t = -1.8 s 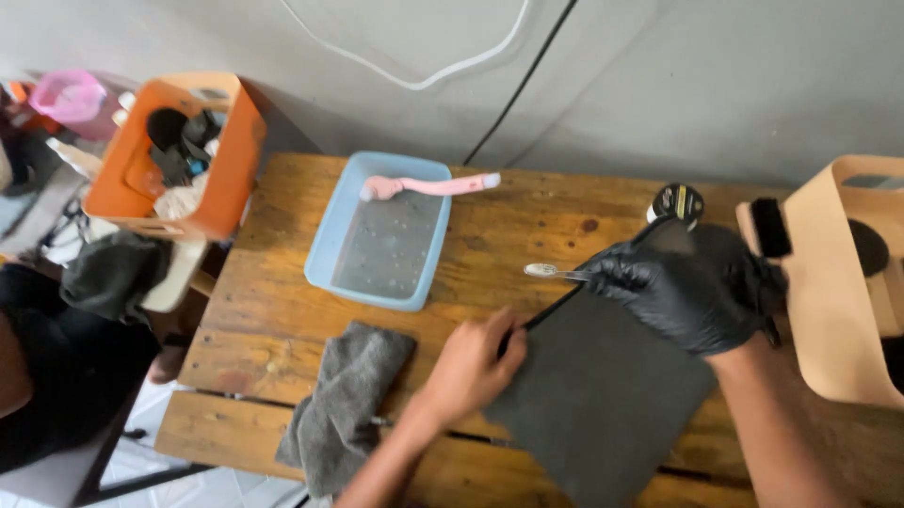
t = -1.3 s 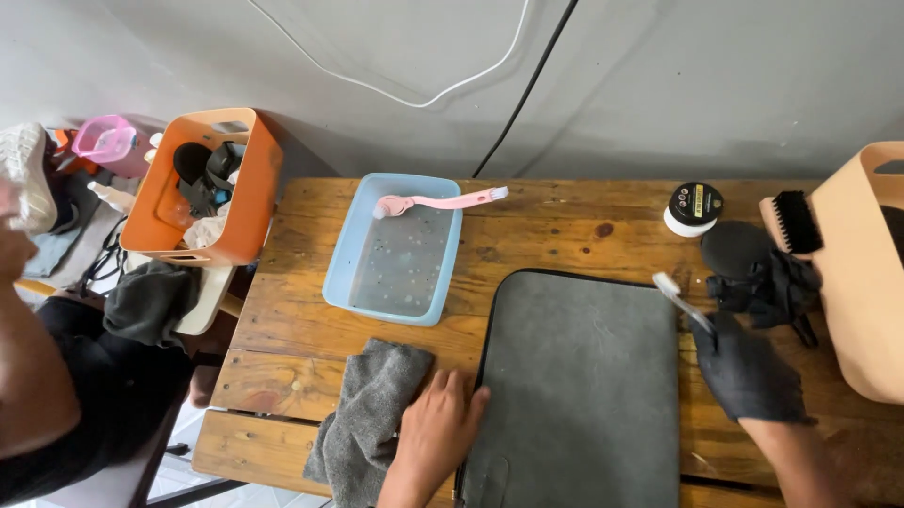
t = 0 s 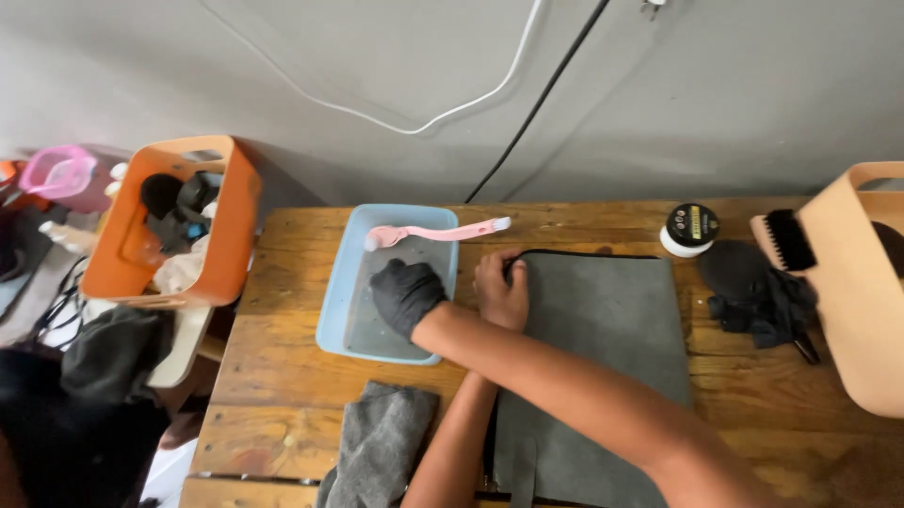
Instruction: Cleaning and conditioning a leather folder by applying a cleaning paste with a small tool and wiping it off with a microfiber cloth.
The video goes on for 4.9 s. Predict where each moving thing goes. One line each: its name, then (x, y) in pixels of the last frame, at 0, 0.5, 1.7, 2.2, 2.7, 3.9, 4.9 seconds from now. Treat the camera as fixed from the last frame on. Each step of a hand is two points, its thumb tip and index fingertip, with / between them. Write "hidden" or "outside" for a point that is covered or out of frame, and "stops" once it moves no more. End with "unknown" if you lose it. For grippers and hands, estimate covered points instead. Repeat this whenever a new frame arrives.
small clear toothbrush: (499, 268) (421, 254) (632, 255) (636, 265) (615, 277) (606, 296) (606, 280)
right hand: (380, 275)/(387, 284) (446, 264)/(455, 266) (654, 274)/(644, 265) (656, 282)/(651, 270) (629, 289)/(625, 275) (627, 298)/(616, 291) (619, 295)/(621, 280)

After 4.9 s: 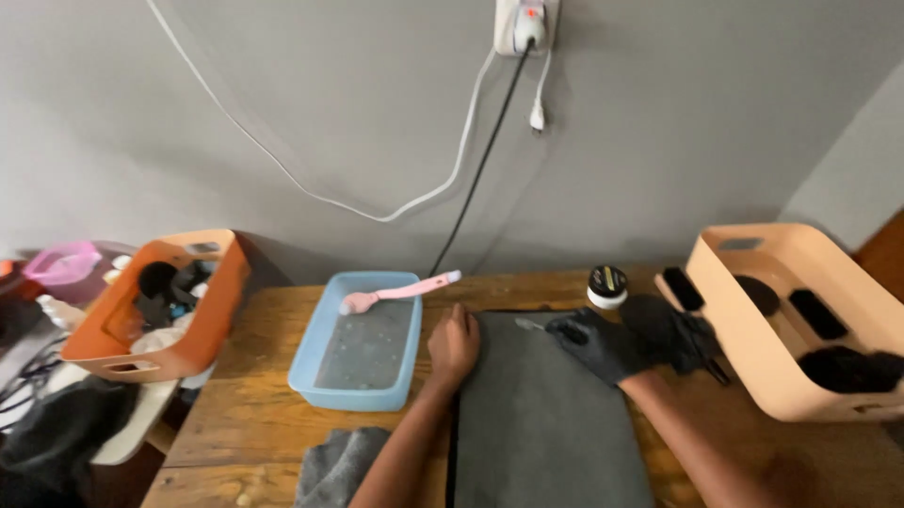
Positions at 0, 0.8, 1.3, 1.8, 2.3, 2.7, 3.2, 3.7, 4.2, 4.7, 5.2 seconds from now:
small clear toothbrush: (542, 327) (543, 329) (546, 325) (547, 337) (548, 335) (553, 312) (555, 316) (558, 326) (555, 336) (562, 324) (550, 328)
left hand: (469, 319)/(465, 323) (473, 323)/(472, 323) (475, 321)/(476, 324) (473, 321)/(477, 326) (465, 335)/(475, 317) (460, 349)/(475, 322) (462, 349)/(472, 326) (473, 333)/(469, 332) stops
right hand: (554, 338)/(554, 327) (561, 330)/(557, 322) (566, 331)/(560, 322) (564, 336)/(560, 326) (567, 338)/(562, 327) (569, 317)/(565, 308) (575, 325)/(569, 317) (575, 328)/(583, 320) (569, 335)/(571, 326) (577, 328)/(580, 324) (563, 334)/(572, 328)

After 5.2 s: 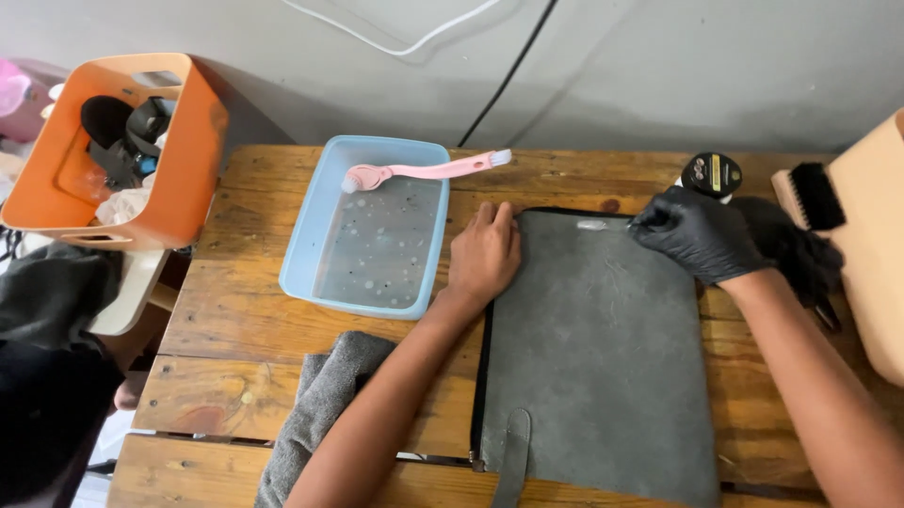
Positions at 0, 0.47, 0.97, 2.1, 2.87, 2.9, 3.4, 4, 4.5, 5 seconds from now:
small clear toothbrush: (614, 226) (586, 224) (603, 242) (629, 224) (545, 221) (520, 219) (554, 220) (597, 221) (606, 220) (580, 221)
right hand: (631, 236)/(644, 229) (601, 230)/(612, 223) (621, 238)/(647, 243) (642, 232)/(669, 236) (576, 233)/(575, 217) (554, 229)/(552, 214) (383, 202)/(361, 185) (654, 232)/(622, 232) (631, 230)/(622, 217) (601, 230)/(597, 222)

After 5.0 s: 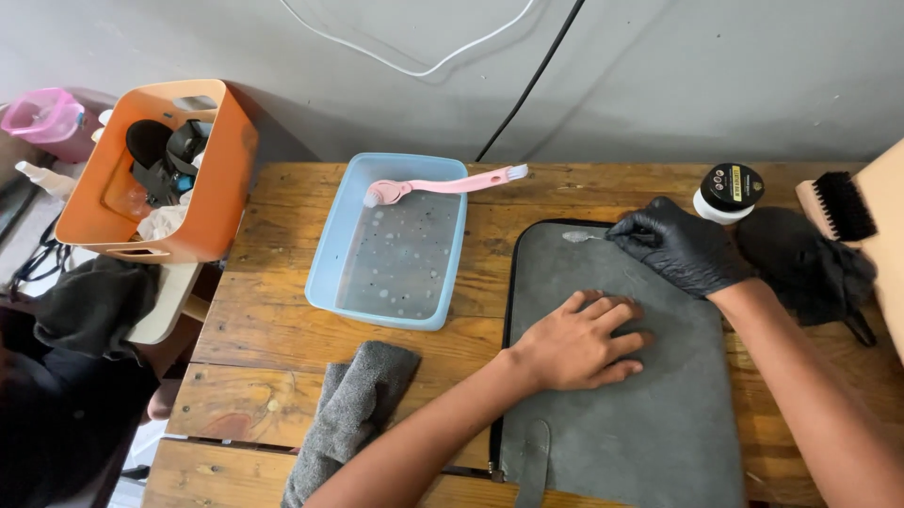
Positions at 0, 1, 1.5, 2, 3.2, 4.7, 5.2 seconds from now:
small clear toothbrush: (597, 236) (577, 229) (563, 237) (570, 232) (574, 227) (575, 235) (582, 235)
right hand: (619, 244)/(615, 237) (597, 243)/(612, 234) (577, 247)/(593, 240) (583, 243)/(601, 237) (593, 238)/(603, 235) (592, 247)/(607, 240) (602, 245)/(614, 244)

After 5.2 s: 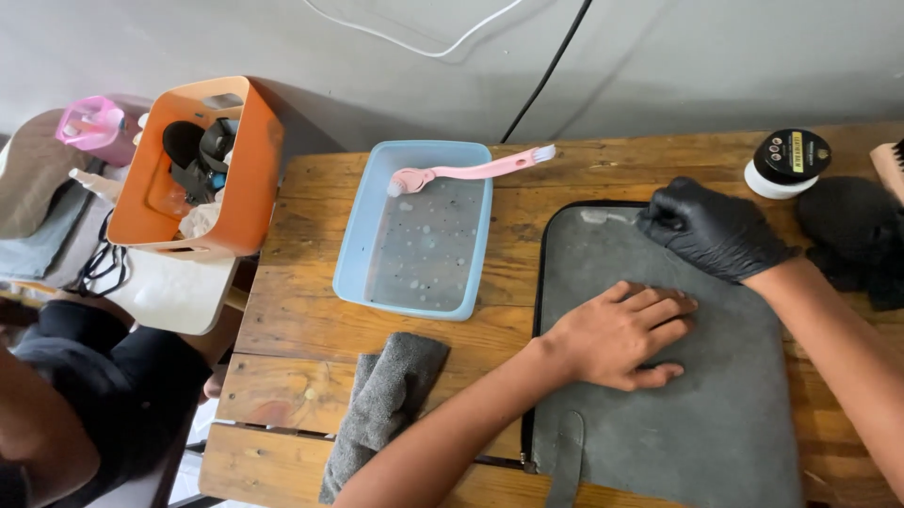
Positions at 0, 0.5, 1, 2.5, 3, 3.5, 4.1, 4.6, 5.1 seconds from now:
small clear toothbrush: (619, 217) (639, 228) (654, 242) (705, 226) (697, 222) (678, 211) (691, 218) (730, 226) (698, 224)
right hand: (641, 228)/(654, 226) (664, 229)/(662, 217) (675, 238)/(684, 239) (732, 220)/(744, 228) (715, 220)/(732, 232) (706, 214)/(711, 221) (727, 216)/(733, 221) (768, 224)/(753, 219) (735, 229)/(745, 235)

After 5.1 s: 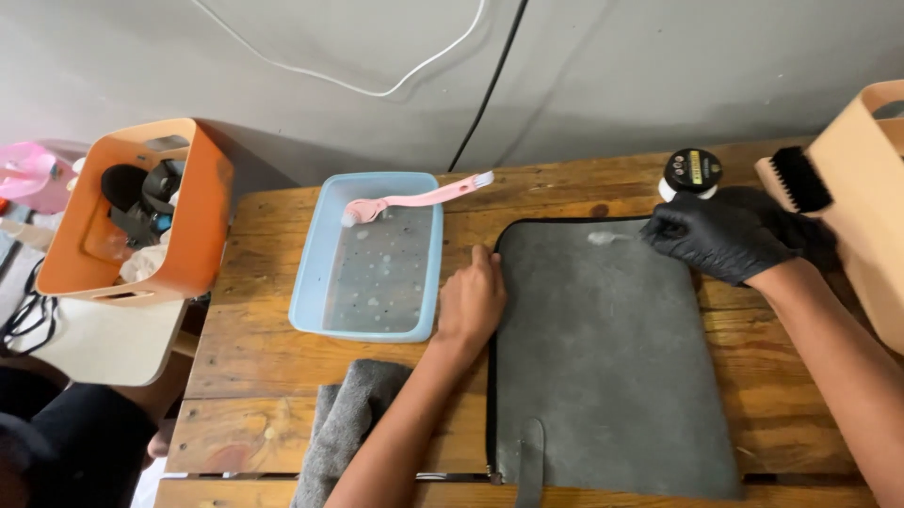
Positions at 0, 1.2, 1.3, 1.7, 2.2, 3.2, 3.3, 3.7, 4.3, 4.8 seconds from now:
small clear toothbrush: (626, 237) (528, 236) (531, 246) (524, 239) (536, 240) (525, 247) (546, 239) (554, 230) (544, 249) (536, 249)
left hand: (497, 261)/(488, 269) (498, 302)/(490, 313) stops
right hand: (655, 239)/(665, 244) (544, 248)/(552, 233) (542, 249)/(551, 233) (541, 249)/(550, 236) (549, 253)/(562, 244) (546, 256)/(553, 252) (556, 251)/(563, 251) (569, 242)/(576, 241) (554, 261)/(563, 253) (555, 255)/(559, 246)

